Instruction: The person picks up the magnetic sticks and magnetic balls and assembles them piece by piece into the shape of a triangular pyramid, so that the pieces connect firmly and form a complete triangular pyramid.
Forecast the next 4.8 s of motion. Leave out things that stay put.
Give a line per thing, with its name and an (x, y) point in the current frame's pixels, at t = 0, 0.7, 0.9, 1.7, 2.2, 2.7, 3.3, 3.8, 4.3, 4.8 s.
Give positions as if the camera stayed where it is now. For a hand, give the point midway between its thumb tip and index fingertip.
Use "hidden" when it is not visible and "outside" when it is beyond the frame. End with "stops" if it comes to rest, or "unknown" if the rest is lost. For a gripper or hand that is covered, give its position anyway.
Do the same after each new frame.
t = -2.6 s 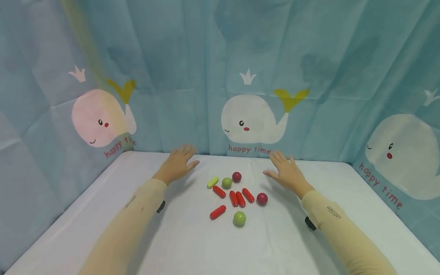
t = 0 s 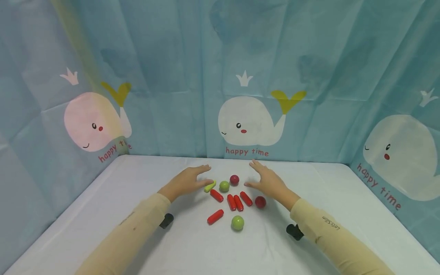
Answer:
left hand: (207, 176) (205, 176) (205, 176) (204, 182) (205, 186) (204, 188) (204, 189) (204, 189) (200, 188) (203, 186)
right hand: (244, 174) (242, 173) (242, 171) (235, 172) (232, 175) (230, 174) (228, 178) (232, 181) (237, 177) (237, 178)

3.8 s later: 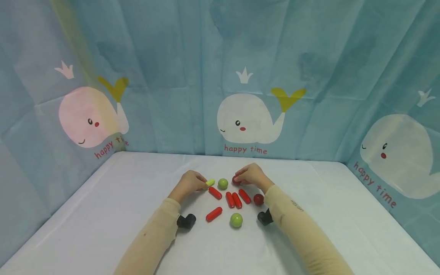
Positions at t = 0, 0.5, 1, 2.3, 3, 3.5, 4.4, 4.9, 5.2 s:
yellow-green magnetic stick: (209, 183) (206, 182) (209, 181) (220, 183) (222, 185) (223, 185) (223, 183) stops
left hand: (202, 187) (198, 185) (201, 184) (214, 186) (216, 186) (217, 186) stops

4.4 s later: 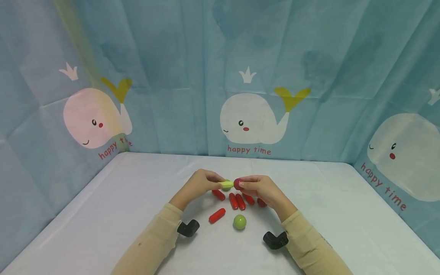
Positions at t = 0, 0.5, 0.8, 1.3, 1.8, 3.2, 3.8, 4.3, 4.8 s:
yellow-green magnetic stick: (226, 184) (229, 185) (229, 183) (234, 180) stops
red magnetic ball: (239, 184) (241, 185) (242, 184) (247, 180) stops
green magnetic ball: (239, 222) (239, 222) (239, 222) (239, 222) (239, 222) (240, 224) (237, 214) (223, 190) (218, 181)
left hand: (220, 186) (222, 186) (220, 184) (218, 188) (232, 204) (240, 224) (236, 215) (221, 191) (216, 181)
right hand: (235, 183) (237, 184) (238, 182) (244, 179) stops

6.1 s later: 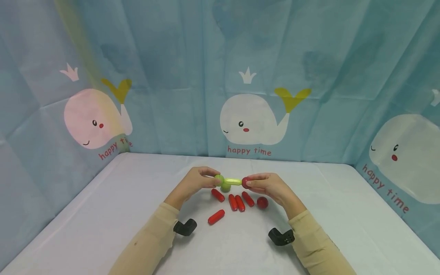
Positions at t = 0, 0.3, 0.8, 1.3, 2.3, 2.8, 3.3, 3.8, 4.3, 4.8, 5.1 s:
yellow-green magnetic stick: (233, 182) (233, 183) (234, 186) (237, 190) (239, 194) (239, 190) stops
red magnetic ball: (247, 183) (246, 185) (248, 191) (250, 196) (252, 203) (253, 199) stops
green magnetic ball: (219, 180) (218, 180) (220, 181) (224, 184) (227, 187) (228, 182) stops
left hand: (216, 179) (216, 179) (217, 180) (221, 183) (224, 185) (213, 184) (211, 192) (213, 197) (209, 201) stops
right hand: (243, 182) (242, 183) (241, 188) (239, 191) (236, 195) (236, 191) stops

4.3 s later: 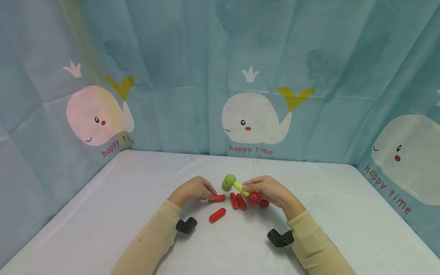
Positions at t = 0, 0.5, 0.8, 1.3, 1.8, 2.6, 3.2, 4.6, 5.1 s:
green magnetic ball: (230, 180) (230, 181) (230, 180) (231, 180) (233, 176) (236, 173) (235, 173) stops
red magnetic stick: (217, 199) (216, 199) (215, 198) (214, 197) (214, 189) (218, 182) (220, 183) stops
left hand: (210, 199) (212, 199) (210, 199) (209, 200) (210, 191) (215, 184) stops

